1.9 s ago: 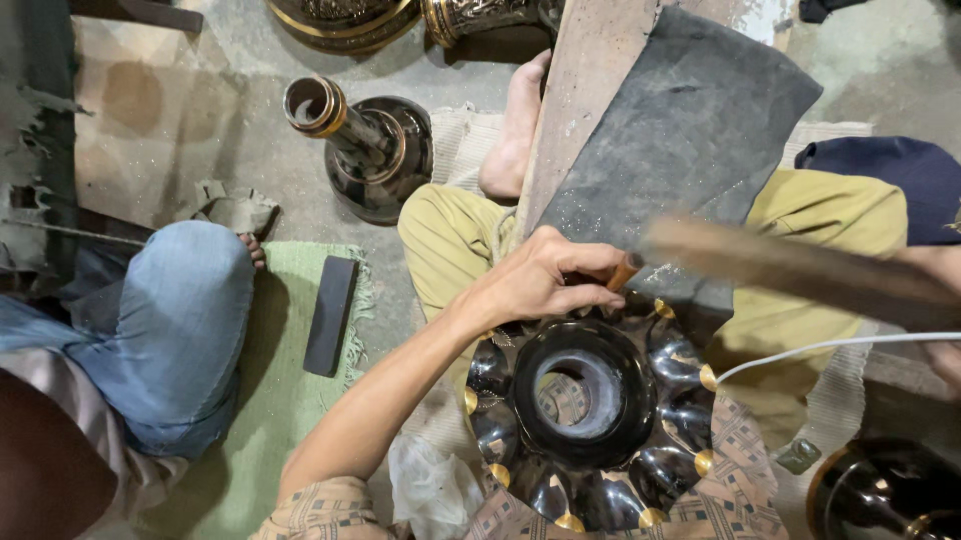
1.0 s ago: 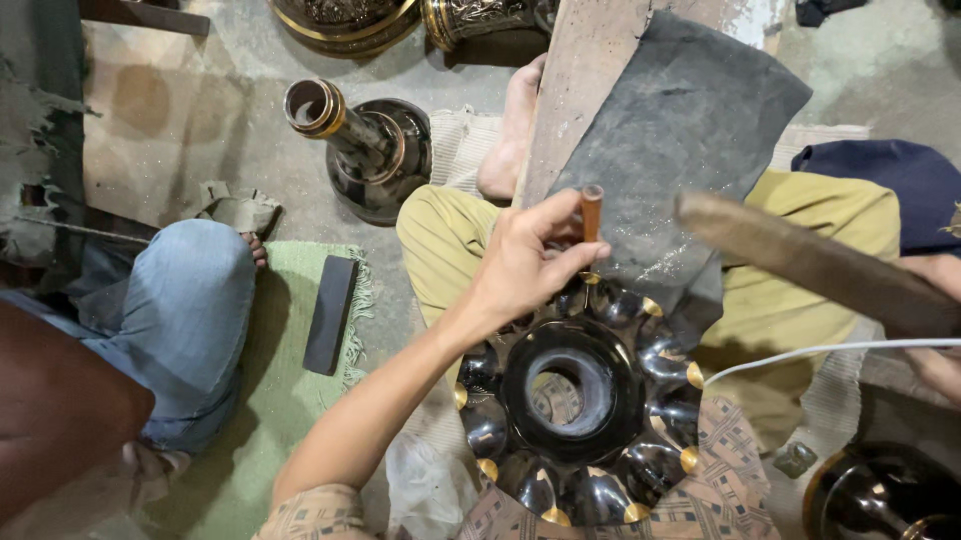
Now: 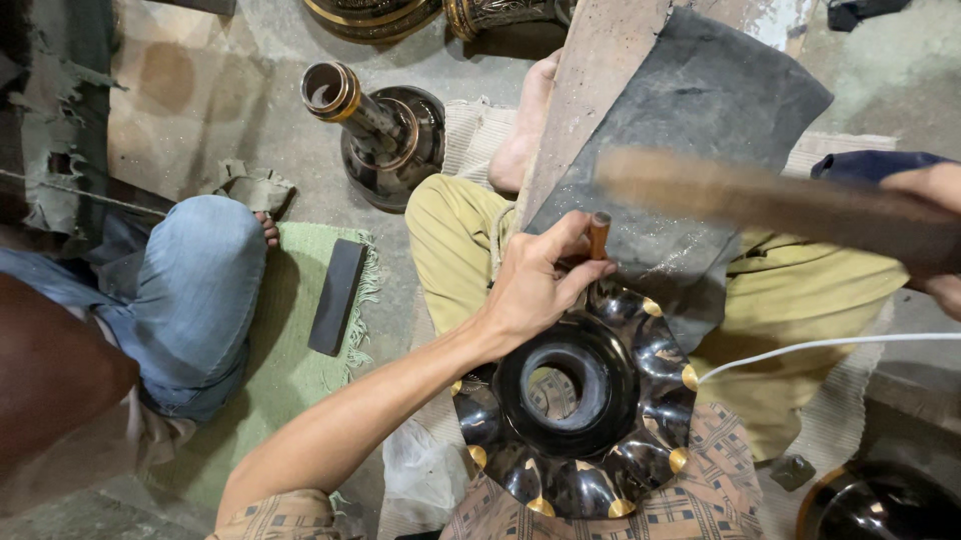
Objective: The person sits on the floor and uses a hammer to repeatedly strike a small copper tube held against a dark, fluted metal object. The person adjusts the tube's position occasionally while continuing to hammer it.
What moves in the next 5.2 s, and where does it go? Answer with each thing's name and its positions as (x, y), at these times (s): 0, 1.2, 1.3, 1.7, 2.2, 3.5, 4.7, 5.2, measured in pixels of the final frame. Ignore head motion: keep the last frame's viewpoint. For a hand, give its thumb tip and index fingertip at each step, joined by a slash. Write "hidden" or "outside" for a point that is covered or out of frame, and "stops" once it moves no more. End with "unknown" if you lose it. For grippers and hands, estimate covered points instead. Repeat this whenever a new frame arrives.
small copper-colored tube chisel: (599, 240) (604, 245) (606, 242) (606, 246) (608, 245) (613, 249) stops
flat wooden hammering stick: (788, 210) (782, 231) (797, 200) (782, 234) (819, 176) (820, 207) (782, 255) (824, 243)
left hand: (608, 266)/(595, 237) (616, 269)/(596, 249) (614, 270)/(599, 245) (614, 271)/(606, 244) (614, 272)/(599, 247) (616, 277)/(605, 247) (617, 283)/(597, 263) (616, 286)/(595, 261)
right hand: (886, 261)/(861, 209) (887, 253)/(871, 201) (886, 254)/(870, 200) (897, 263)/(866, 213) (898, 268)/(863, 223) (882, 274)/(879, 241) (888, 296)/(880, 256) (874, 294)/(870, 264)

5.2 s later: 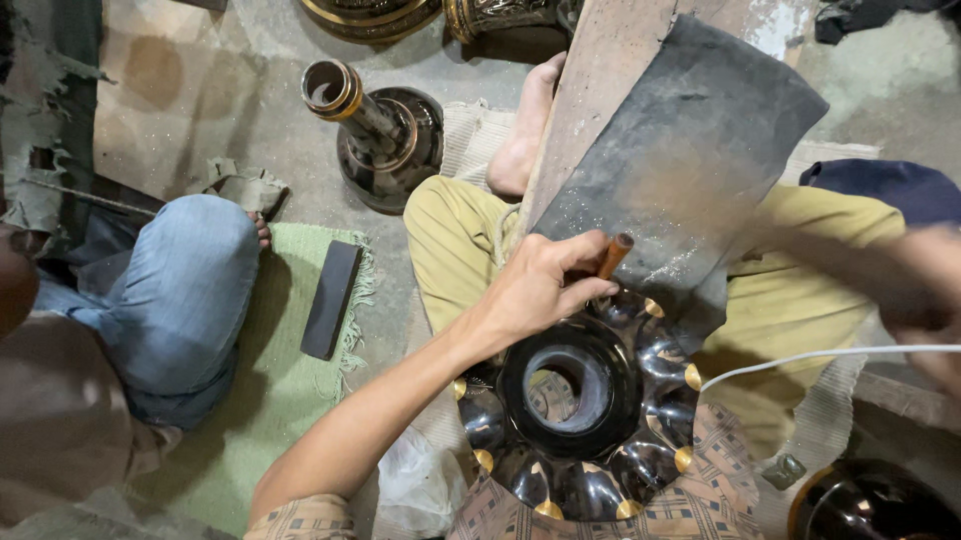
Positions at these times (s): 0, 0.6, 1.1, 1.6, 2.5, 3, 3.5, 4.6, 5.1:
small copper-colored tube chisel: (614, 258) (609, 243) (631, 254) (638, 266) (634, 271) (637, 265) (630, 265) (627, 271) (624, 275)
flat wooden hammering stick: (811, 247) (802, 266) (855, 250) (889, 261) (775, 297) (878, 321) (920, 251) (793, 303) (785, 307)
left hand: (616, 289)/(596, 264) (608, 276)/(625, 224) (616, 279)/(642, 232) (623, 290)/(651, 251) (622, 294)/(643, 259) (622, 294)/(642, 261) (619, 290)/(642, 249) (616, 299)/(638, 264) (618, 306)/(638, 266)
right hand: (859, 297)/(855, 268) (815, 334)/(841, 298) (843, 320)/(863, 271) (858, 341)/(884, 289) (857, 358)/(875, 309) (868, 360)/(862, 305) (865, 360)/(875, 310) (850, 347)/(849, 313) (848, 358)/(855, 325)

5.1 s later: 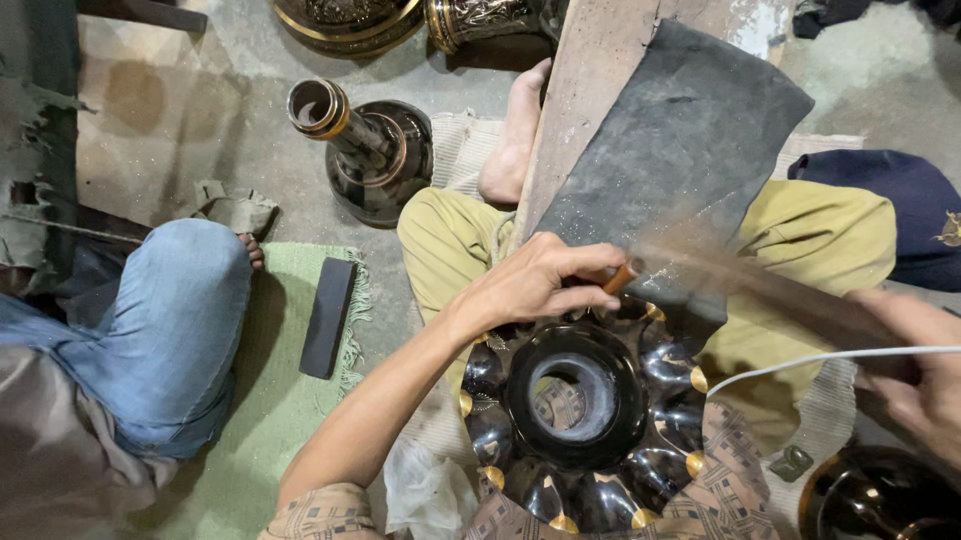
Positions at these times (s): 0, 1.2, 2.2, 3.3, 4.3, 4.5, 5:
small copper-colored tube chisel: (622, 278) (493, 326) (587, 235) (603, 262) (608, 265) (608, 269) (604, 278)
flat wooden hammering stick: (781, 299) (769, 315) (816, 279) (769, 252) (806, 247) (808, 251) (757, 284)
left hand: (618, 308)/(635, 268) (514, 359)/(507, 318) (594, 270)/(599, 222) (604, 284)/(603, 253) (605, 299)/(600, 274) (604, 299)/(604, 274) (603, 308)/(608, 276)
right hand: (846, 346)/(851, 313) (699, 388)/(705, 355) (760, 348)/(779, 336) (866, 283)/(843, 226) (856, 311)/(840, 254) (849, 317)/(835, 266) (848, 325)/(852, 267)

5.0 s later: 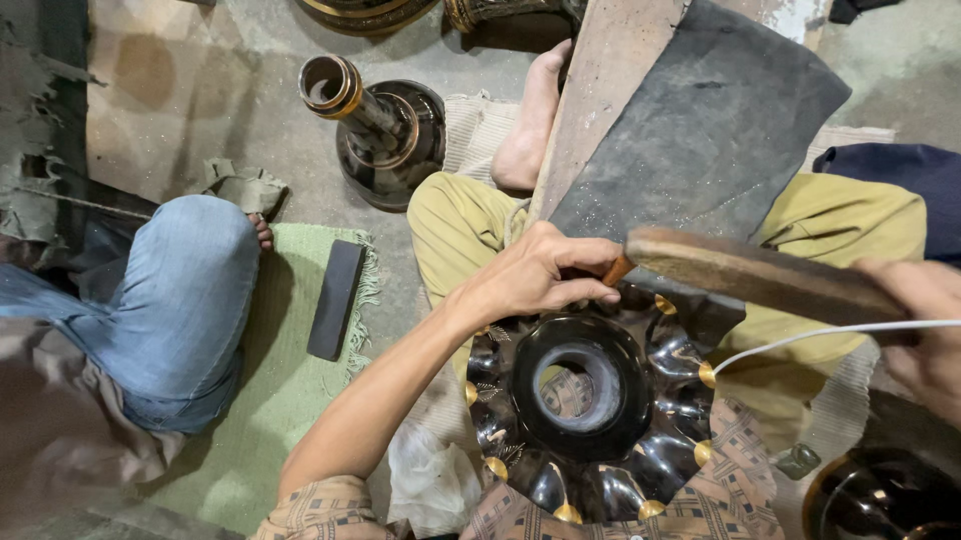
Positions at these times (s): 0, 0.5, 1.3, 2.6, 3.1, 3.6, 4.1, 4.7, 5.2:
small copper-colored tube chisel: (617, 270) (610, 233) (592, 236) (598, 238) (602, 236) (602, 239) (603, 238) (601, 248) (599, 246)
flat wooden hammering stick: (773, 280) (817, 245) (763, 212) (766, 214) (801, 166) (776, 197) (777, 210) (767, 235) (769, 239)
left hand: (616, 301)/(621, 268) (616, 264)/(610, 216) (598, 261)/(595, 214) (607, 265)/(593, 238) (605, 265)/(595, 229) (609, 268)/(592, 244) stops
right hand: (866, 325)/(874, 266) (861, 306)/(873, 264) (848, 254)/(834, 205) (857, 247)/(835, 200) (869, 255)/(847, 203) (865, 253)/(843, 225) (853, 257)/(830, 215) (874, 266)/(844, 217) (871, 277)/(849, 218)

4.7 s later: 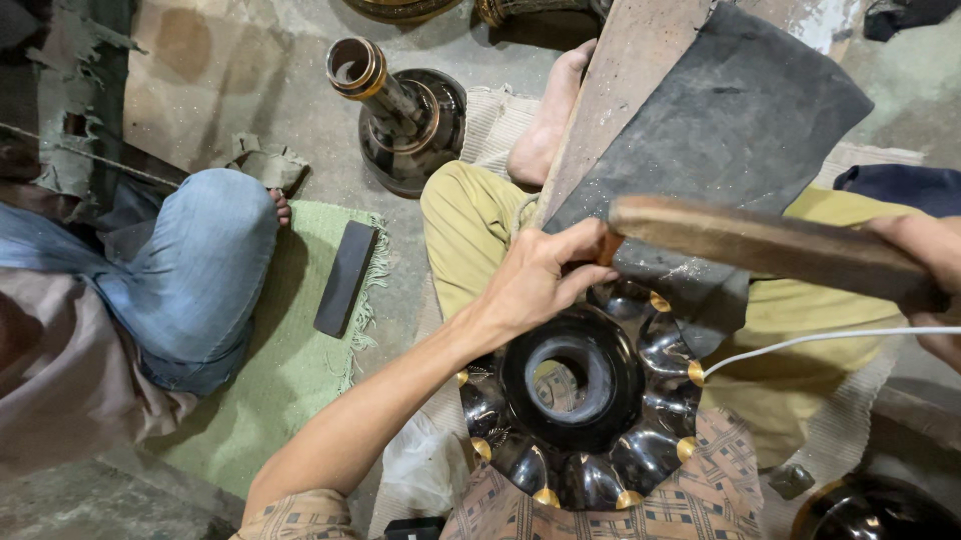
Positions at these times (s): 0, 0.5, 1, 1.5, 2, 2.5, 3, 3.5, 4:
small copper-colored tube chisel: (608, 247) (607, 246) (608, 250) (609, 250) (611, 229) (618, 235) (628, 250) (636, 265) (633, 258)
flat wooden hammering stick: (781, 251) (782, 254) (783, 259) (790, 269) (807, 276) (808, 286) (802, 281) (849, 304) (828, 299)
left hand: (613, 272)/(605, 243) (614, 273)/(600, 245) (613, 278)/(604, 252) (612, 271)/(612, 234) (611, 266)/(623, 208) (617, 264)/(630, 210) (620, 274)/(645, 223) (620, 286)/(651, 246) (622, 284)/(646, 244)
right hand: (889, 290)/(862, 238) (884, 300)/(865, 238) (891, 298)/(871, 248) (878, 316)/(867, 277) (839, 348)/(852, 292) (898, 331)/(879, 312) (876, 332)/(878, 307) (888, 347)/(875, 312) (893, 347)/(876, 310)

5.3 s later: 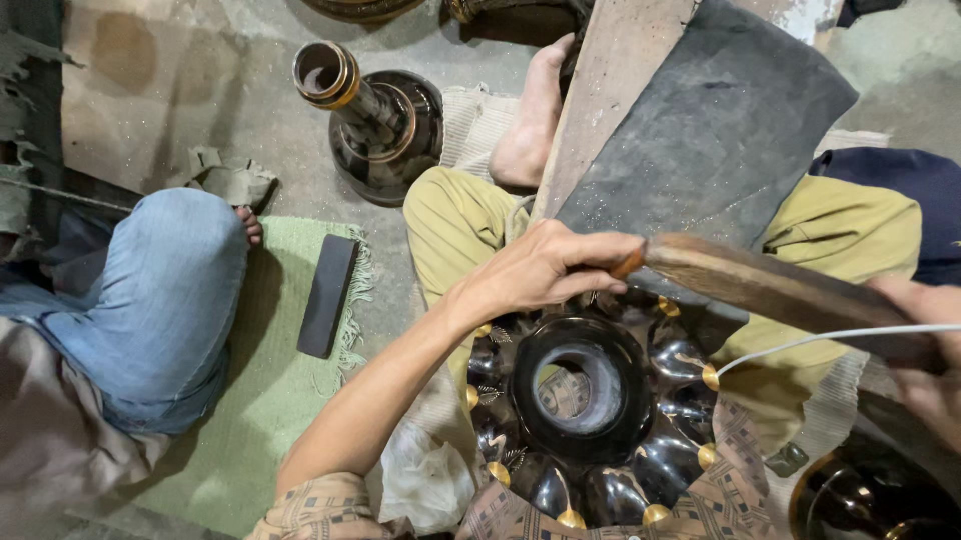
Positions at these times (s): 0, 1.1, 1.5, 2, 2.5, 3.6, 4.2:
small copper-colored tube chisel: (628, 264) (626, 263) (628, 274) (628, 275) (544, 247) (508, 329) (594, 224)
flat wooden hammering stick: (796, 299) (823, 293) (780, 301) (779, 303) (800, 318) (769, 283) (855, 284)
black fluted metal vase with gold tips: (590, 399) (588, 400) (588, 400) (588, 400) (580, 390) (576, 385) (582, 392)
left hand: (619, 286)/(645, 243) (612, 293)/(639, 251) (615, 295)/(639, 264) (615, 298)/(637, 258) (556, 286)/(554, 253) (524, 365)/(525, 328) (603, 259)/(605, 221)
right hand: (878, 337)/(870, 300) (868, 358)/(861, 306) (861, 359)/(859, 314) (851, 368)/(852, 332) (724, 397)/(739, 357) (701, 352)/(715, 320) (775, 356)/(785, 336)

